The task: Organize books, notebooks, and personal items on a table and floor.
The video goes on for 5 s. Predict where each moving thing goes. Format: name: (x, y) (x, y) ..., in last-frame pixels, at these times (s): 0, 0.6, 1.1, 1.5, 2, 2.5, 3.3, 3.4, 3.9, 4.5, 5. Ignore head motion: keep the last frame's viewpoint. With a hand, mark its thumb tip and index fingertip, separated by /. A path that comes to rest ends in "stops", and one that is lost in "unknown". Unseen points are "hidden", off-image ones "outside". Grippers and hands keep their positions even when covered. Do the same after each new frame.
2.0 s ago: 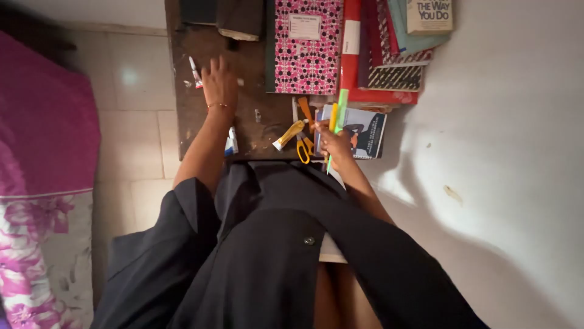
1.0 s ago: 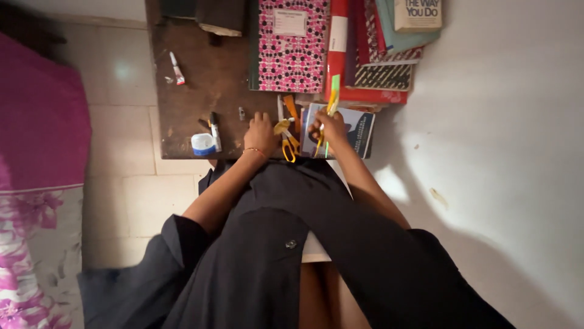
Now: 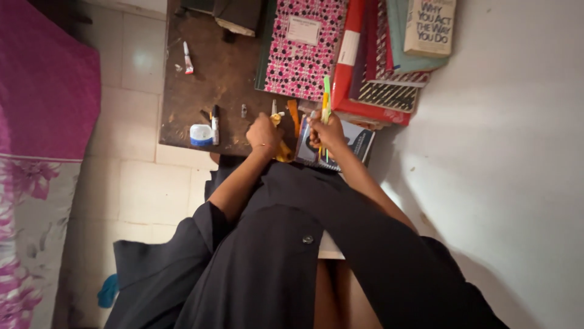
bunch of green and yellow pens: (326, 110) (288, 70) (258, 61) (281, 86) (285, 97) (284, 99) (245, 94) (250, 97) (207, 58) (194, 45) (141, 62)
yellow-handled scissors: (280, 139) (267, 103) (256, 108) (283, 126) (283, 134) (290, 136) (255, 127) (255, 130) (216, 96) (207, 79) (165, 102)
gold tube with white cap: (276, 121) (253, 74) (247, 76) (275, 99) (280, 119) (278, 113) (240, 107) (242, 103) (196, 66) hidden hidden
white marker with black cap: (215, 124) (215, 124) (215, 124) (215, 124) (213, 119) (214, 119) (176, 105) (176, 106) (79, 88) outside outside
left hand: (281, 129)/(267, 121) (268, 70)/(274, 76) (221, 61)/(257, 71) (223, 130)/(195, 121) (207, 121)/(206, 118) (205, 119)/(205, 120) (177, 106)/(179, 104) (174, 104)/(177, 104) (115, 91)/(114, 91) (27, 147)/(28, 148) (11, 193)/(13, 192)
right hand: (308, 120)/(315, 120) (277, 74)/(267, 78) (243, 78)/(242, 77) (267, 101)/(265, 92) (268, 113)/(273, 104) (269, 117)/(271, 110) (237, 110)/(243, 100) (239, 113)/(246, 104) (195, 78)/(205, 72) (185, 64)/(192, 59) (134, 81)/(139, 70)

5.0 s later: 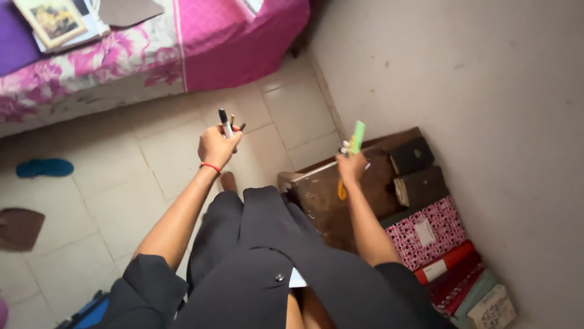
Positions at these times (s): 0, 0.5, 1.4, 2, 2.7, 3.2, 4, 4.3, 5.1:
bunch of green and yellow pens: (353, 149) (166, 53) (9, 2) (32, 30) (17, 11) (17, 11) hidden hidden hidden
yellow-handled scissors: (343, 181) (177, 94) (28, 22) (38, 49) (19, 37) (19, 37) hidden hidden hidden
white marker with black cap: (226, 127) (21, 100) outside outside outside outside hidden hidden hidden
left hand: (240, 131)/(237, 129) (73, 104)/(69, 104) outside outside outside (71, 24)/(79, 26) (204, 195)/(206, 198) (246, 215)/(249, 218) (325, 218)/(329, 219)
right hand: (340, 152)/(348, 151) (150, 75)/(156, 75) outside/(9, 20) (18, 38)/(33, 39) (21, 26)/(28, 20) (80, 3)/(81, 6) (186, 279)/(184, 271) (231, 276)/(231, 269) (351, 258)/(353, 255)

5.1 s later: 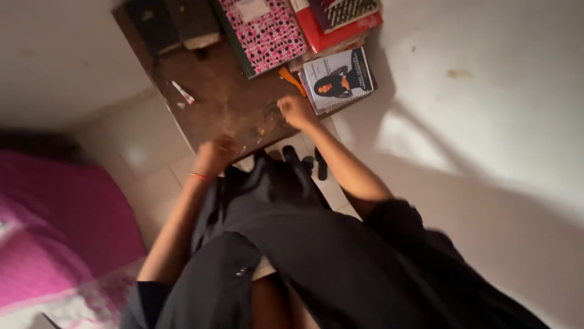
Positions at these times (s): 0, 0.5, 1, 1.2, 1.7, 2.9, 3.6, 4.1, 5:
small red and white glue tube: (183, 93) (183, 93) (183, 93) (183, 93) (183, 93) (191, 100) (183, 102) (195, 70) (237, 87)
left hand: (231, 149)/(233, 143) (235, 133)/(235, 125) (231, 117)/(232, 112) (217, 118)/(213, 110) (176, 96)/(180, 93) (179, 88)/(180, 89) (159, 87)/(164, 84) (121, 76)/(105, 54) (225, 98)/(220, 93)
right hand: (282, 107)/(280, 104) (317, 138)/(314, 139) (295, 98)/(291, 82) (296, 107)/(289, 87) (287, 115)/(290, 114) (191, 100)/(199, 89) (178, 85)/(179, 90) (194, 73)/(198, 71) (250, 82)/(252, 76)

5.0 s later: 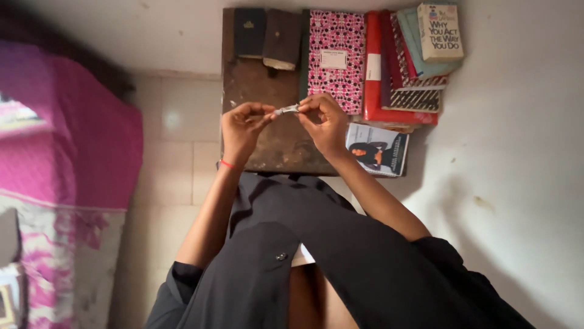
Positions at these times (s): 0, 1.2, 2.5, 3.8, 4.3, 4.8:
small red and white glue tube: (287, 110) outside outside outside outside outside
left hand: (272, 114)/(270, 108) outside outside outside outside outside
right hand: (299, 112)/(304, 108) outside outside outside outside outside

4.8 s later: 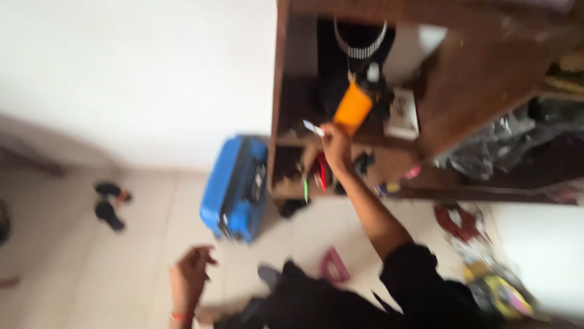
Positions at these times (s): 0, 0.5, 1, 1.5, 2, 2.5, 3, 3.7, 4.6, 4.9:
left hand: (205, 250)/(212, 248) (190, 225)/(195, 226) (31, 274)/(43, 272) outside outside outside outside outside outside outside
right hand: (325, 133)/(322, 128) (317, 140)/(322, 129) (169, 187)/(171, 192) outside outside outside outside outside outside outside

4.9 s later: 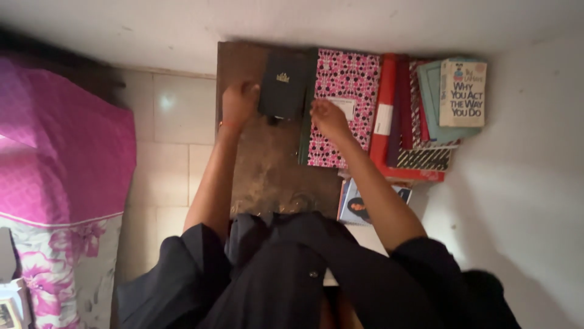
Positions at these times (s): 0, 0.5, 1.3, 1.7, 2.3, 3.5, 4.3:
small black book with gold emblem: (283, 84) (280, 108) (244, 193) (242, 199) stops
brown leather-covered book: (286, 77) (286, 77) (286, 77) (286, 77) (280, 83) (287, 205) (297, 207)
left hand: (257, 86)/(250, 79) (264, 131)/(253, 126) (240, 212)/(231, 202) (234, 161)/(225, 154) (265, 95)/(256, 84) (256, 167)/(255, 166) (335, 238)/(340, 238)
right hand: (312, 111)/(312, 104) (292, 131)/(295, 127) (262, 181)/(260, 176) (289, 149)/(288, 152) (288, 105)/(298, 95) (297, 215)/(310, 198) (344, 253)/(343, 247)

